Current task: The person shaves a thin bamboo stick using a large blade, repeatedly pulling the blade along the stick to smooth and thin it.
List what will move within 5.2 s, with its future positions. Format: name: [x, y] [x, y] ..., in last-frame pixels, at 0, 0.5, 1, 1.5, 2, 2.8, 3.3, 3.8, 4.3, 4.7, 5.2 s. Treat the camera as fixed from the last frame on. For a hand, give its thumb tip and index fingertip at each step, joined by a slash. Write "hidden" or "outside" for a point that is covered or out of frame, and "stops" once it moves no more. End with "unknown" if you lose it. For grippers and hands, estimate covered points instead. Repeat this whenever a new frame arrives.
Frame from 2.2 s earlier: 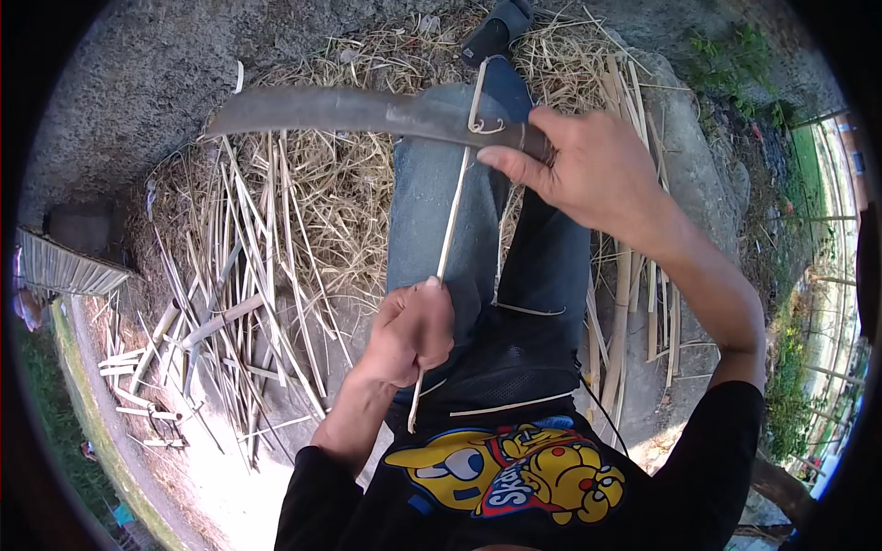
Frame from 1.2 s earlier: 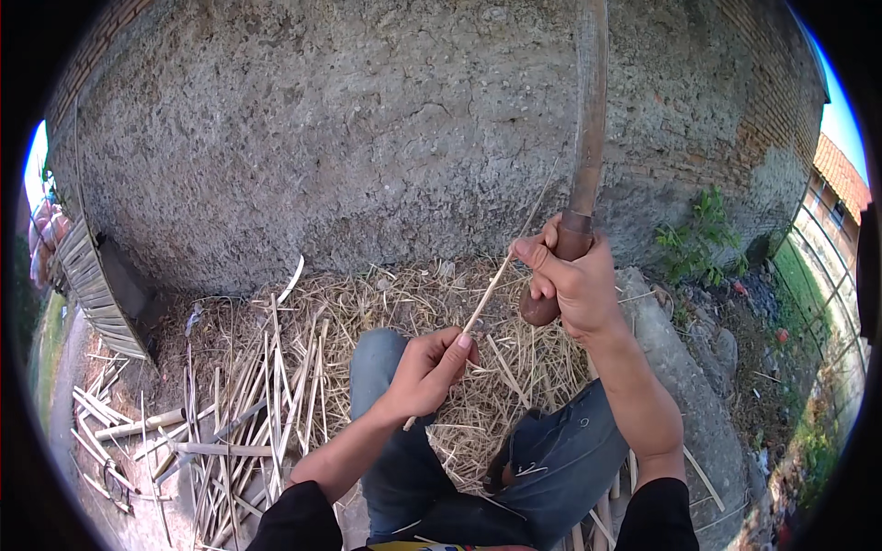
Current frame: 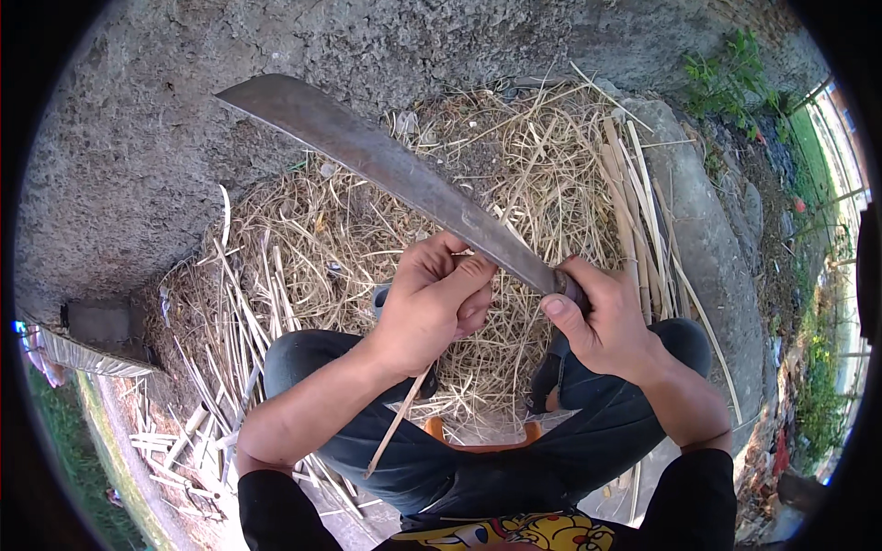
machete with wooden handle: [413, 183] [422, 224] [577, 143] [394, 233] [635, 168] [624, 199] [456, 229] [326, 376] [319, 378] [339, 378] [343, 393]
thin bamboo stick: [441, 344] [449, 335] [400, 321] [422, 352] [444, 370] [491, 373] [317, 434] [366, 433] [371, 425] [373, 438] [380, 436]
left hand: [488, 249]/[502, 256] [484, 268]/[503, 294] [403, 264]/[438, 272] [445, 281]/[470, 303] [475, 309]/[499, 334] [523, 334]/[530, 360] [305, 396]/[309, 363] [370, 411]/[372, 404] [374, 423]/[377, 420] [370, 445]/[378, 449] [381, 441]/[383, 440]
right hand: [535, 303]/[561, 292] [540, 290]/[584, 256] [618, 252]/[609, 277] [516, 335]/[544, 320] [617, 236]/[611, 266] [568, 277]/[588, 275] [486, 332]/[498, 340] [425, 419]/[457, 389] [431, 425]/[448, 385] [432, 419]/[461, 379] [434, 425]/[461, 375]

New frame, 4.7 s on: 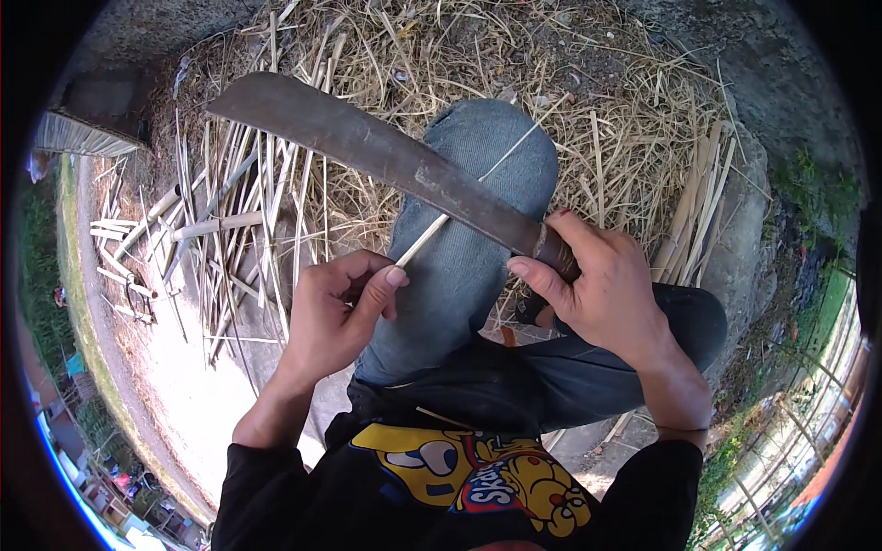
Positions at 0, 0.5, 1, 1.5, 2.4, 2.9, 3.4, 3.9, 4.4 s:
machete with wooden handle: [407, 165] [392, 190] [757, 93] [404, 172] [395, 184] [427, 151] [378, 184] [482, 190] [467, 161]
thin bamboo stick: [402, 262] [411, 265] [382, 296] [438, 247] [445, 252] [427, 274] [423, 292] [403, 330] [422, 288]
left hand: [398, 270]/[399, 281] [411, 270]/[409, 271] [375, 309]/[372, 308] [422, 262]/[427, 296] [437, 261]/[439, 300] [456, 231]/[450, 269] [458, 240]/[456, 267] [419, 319]/[416, 341] [451, 261]/[446, 287]
right hand: [509, 266]/[551, 238] [494, 275]/[546, 234] [744, 144]/[720, 180] [513, 253]/[559, 233] [493, 271]/[549, 245] [479, 233]/[553, 232] [465, 265]/[543, 252] [492, 238]/[552, 234] [500, 262]/[549, 272]

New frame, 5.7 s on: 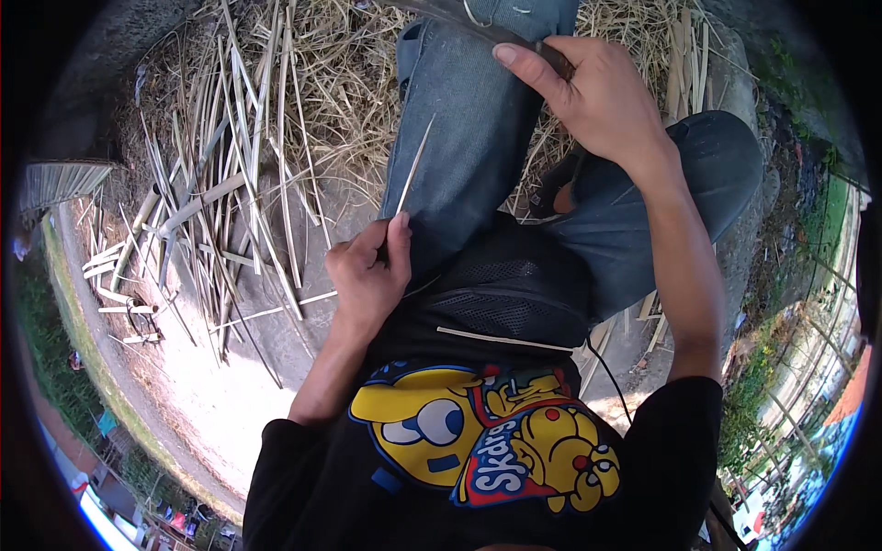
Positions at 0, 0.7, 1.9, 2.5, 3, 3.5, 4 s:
machete with wooden handle: [455, 14] [385, 14] outside outside outside [398, 19] outside
thin bamboo stick: [394, 231] [435, 112] [410, 170] [425, 127] [400, 173] [429, 116] [377, 199]
left hand: [413, 206]/[407, 227] [460, 67]/[459, 124] [431, 133]/[416, 169] [467, 89]/[445, 110] [420, 152]/[408, 179] [454, 92]/[433, 125] [383, 179]/[389, 212]
right hand: [496, 48]/[559, 67] [492, 76]/[558, 97] [521, 33]/[575, 74] [502, 64]/[561, 97] [530, 56]/[574, 95] [479, 82]/[544, 107] [539, 66]/[577, 120]

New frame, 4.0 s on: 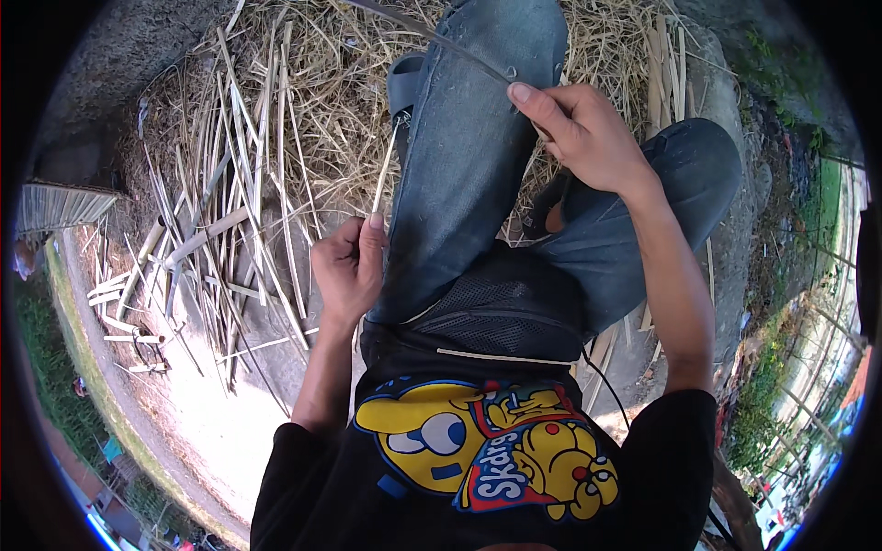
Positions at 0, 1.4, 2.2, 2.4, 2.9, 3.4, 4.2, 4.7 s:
machete with wooden handle: [438, 39] [388, 65] [362, 91] [368, 68] [377, 62] [376, 61] [402, 58] [385, 49]
thin bamboo stick: [372, 231] [387, 271] [406, 209] [411, 204] [424, 186] [406, 239] [386, 267] [400, 201]
left hand: [376, 212]/[384, 243] [395, 255]/[399, 287] [429, 139]/[436, 186] [430, 139]/[434, 186] [445, 163]/[432, 194] [413, 162]/[417, 220] [385, 207]/[389, 267] [412, 139]/[421, 195]
right hand: [505, 95]/[550, 141] [470, 107]/[532, 124] [457, 145]/[511, 160] [453, 127]/[517, 145] [460, 115]/[523, 137] [492, 137]/[539, 168] [490, 121]/[548, 148] [499, 121]/[543, 172]

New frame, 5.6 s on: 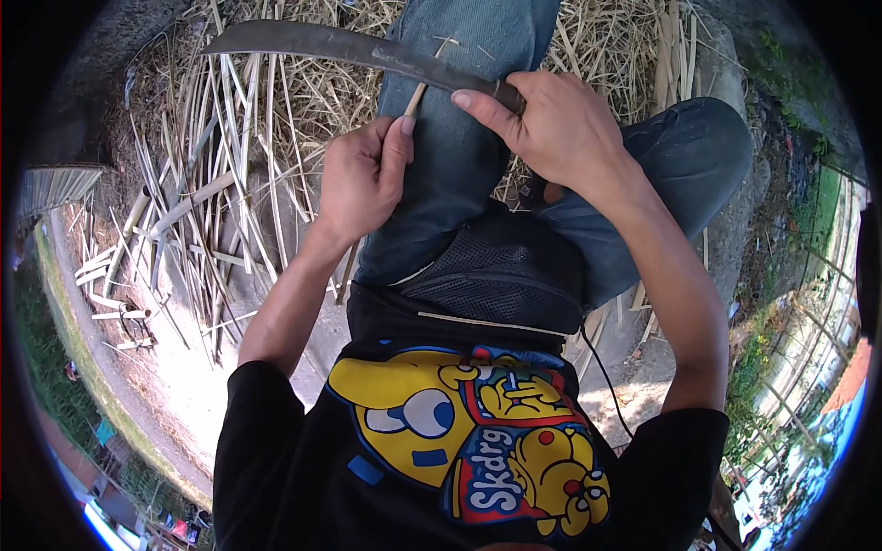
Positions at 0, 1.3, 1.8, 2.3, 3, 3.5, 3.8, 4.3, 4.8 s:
machete with wooden handle: [379, 52] [358, 50] [344, 66] [365, 56] [357, 55] [379, 25] [354, 79] [376, 58] [359, 20]
thin bamboo stick: [390, 158] [386, 156] [380, 167] [322, 239] [384, 170] [341, 207] [390, 176] [367, 249] [367, 166]
left hand: [414, 133]/[403, 169] [403, 103]/[408, 141] [397, 100]/[405, 148] [324, 193]/[344, 226] [411, 114]/[412, 153] [341, 154]/[366, 186] [401, 108]/[414, 148] [374, 206]/[382, 240] [381, 128]/[408, 152]
right hand: [458, 99]/[531, 118] [468, 123]/[524, 144] [450, 127]/[510, 136] [466, 117]/[532, 131] [455, 121]/[513, 131] [473, 122]/[522, 144] [451, 134]/[511, 144] [462, 113]/[526, 125] [489, 119]/[532, 145]

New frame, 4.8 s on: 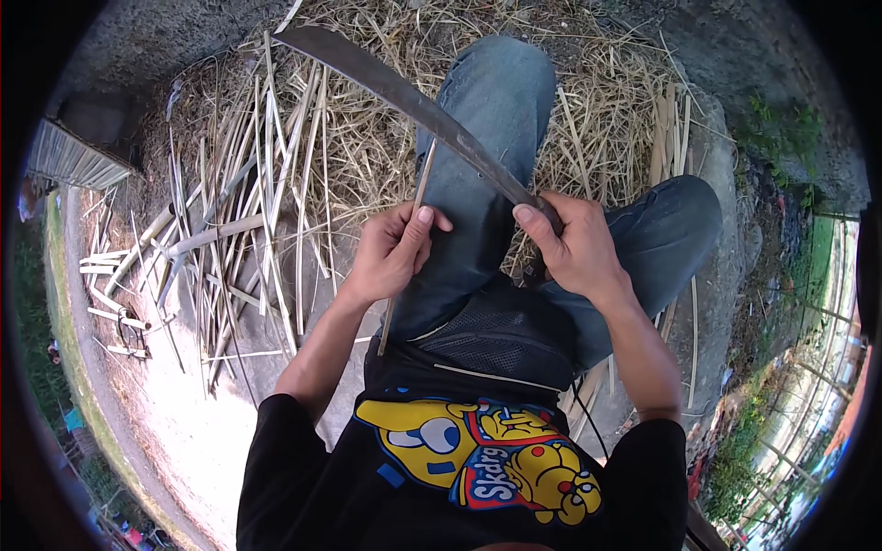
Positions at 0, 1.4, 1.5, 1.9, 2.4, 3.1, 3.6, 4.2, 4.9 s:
machete with wooden handle: [420, 110] [400, 194] [397, 201] [396, 222] [421, 126] [447, 97] [435, 97] [420, 117] [500, 34]
thin bamboo stick: [409, 234] [403, 252] [401, 257] [390, 265] [455, 181] [450, 183] [450, 174] [447, 177] [431, 194]
left hand: [426, 205]/[442, 227] [409, 247]/[406, 240] [405, 255]/[403, 247] [393, 265]/[392, 255] [466, 170]/[460, 170] [460, 176]/[452, 174] [459, 170]/[450, 167] [458, 176]/[451, 173] [442, 188]/[434, 184]
right hand: [513, 208]/[542, 229] [468, 234]/[518, 224] [465, 240]/[514, 224] [457, 248]/[505, 228] [497, 176]/[548, 180] [517, 142]/[561, 158] [499, 157]/[547, 164] [495, 153]/[545, 162] [561, 119]/[584, 155]

